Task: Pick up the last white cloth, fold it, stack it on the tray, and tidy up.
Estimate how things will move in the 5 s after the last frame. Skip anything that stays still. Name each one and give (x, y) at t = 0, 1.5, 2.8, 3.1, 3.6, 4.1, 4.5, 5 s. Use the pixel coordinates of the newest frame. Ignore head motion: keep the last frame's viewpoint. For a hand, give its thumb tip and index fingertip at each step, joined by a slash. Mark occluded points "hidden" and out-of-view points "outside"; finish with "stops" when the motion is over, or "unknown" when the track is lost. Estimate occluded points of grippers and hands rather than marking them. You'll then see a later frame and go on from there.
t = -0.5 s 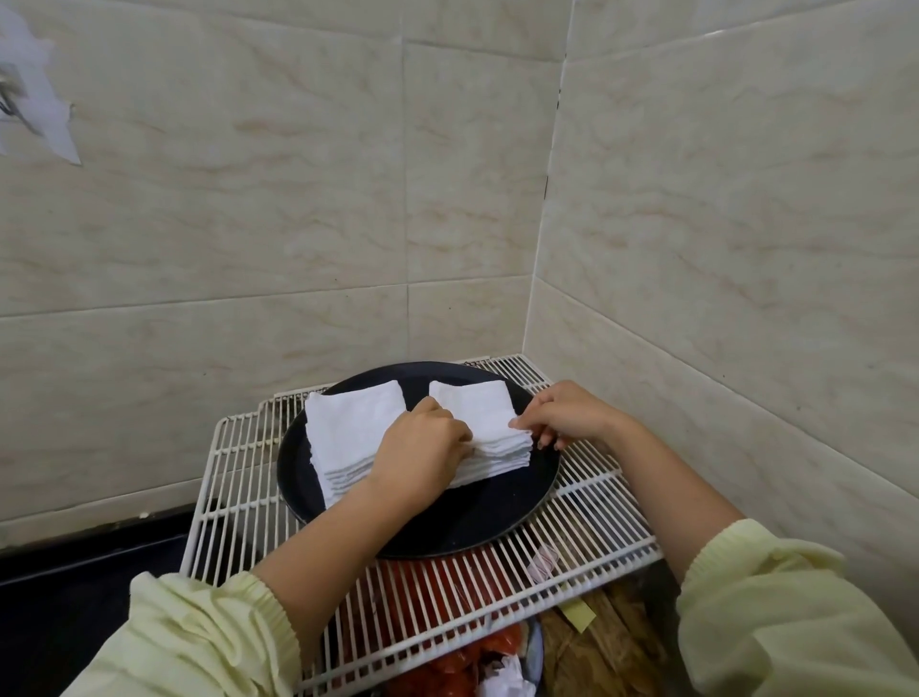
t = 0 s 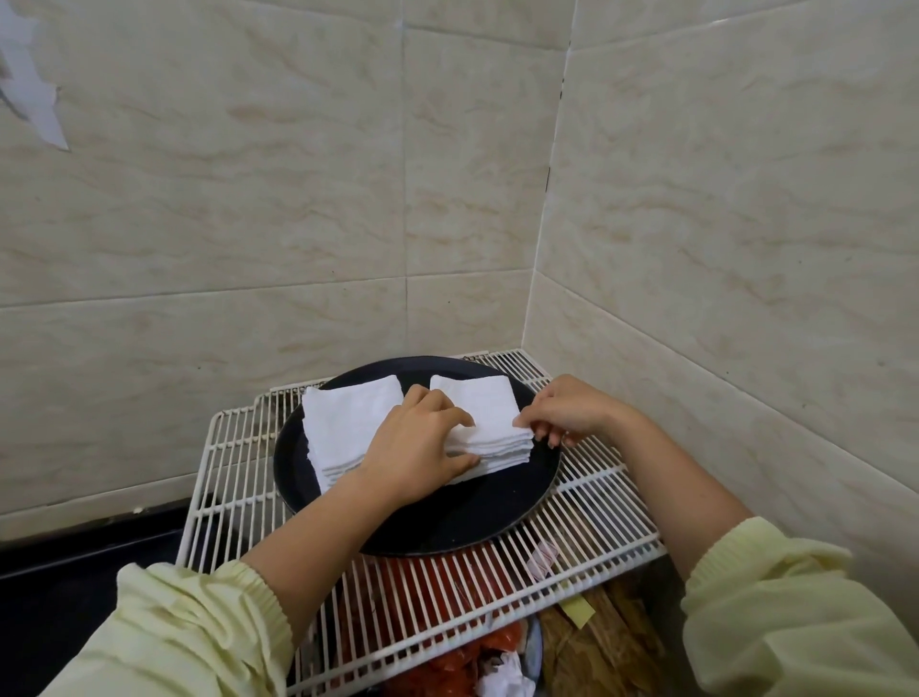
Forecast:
stack of folded white cloths: (482, 418) (480, 410) (481, 420) (485, 418) (482, 424) (467, 437) stops
stack of folded white cloths: (349, 427) (349, 427) (349, 427) (349, 427) (349, 427) (349, 427) (347, 448) (326, 447)
left hand: (483, 448)/(476, 408) (475, 426)/(472, 404) (458, 380)/(456, 405) (471, 425)/(440, 372) (459, 459)/(465, 433) (356, 381)/(358, 346) (370, 441)/(325, 375) (370, 459)/(323, 386)
right hand: (517, 421)/(531, 430) (503, 393)/(503, 375) (507, 376)/(492, 379) (482, 367)/(470, 362) (448, 384)/(430, 378) (420, 358)/(403, 351) (371, 389)/(362, 393) (359, 395)/(379, 394)

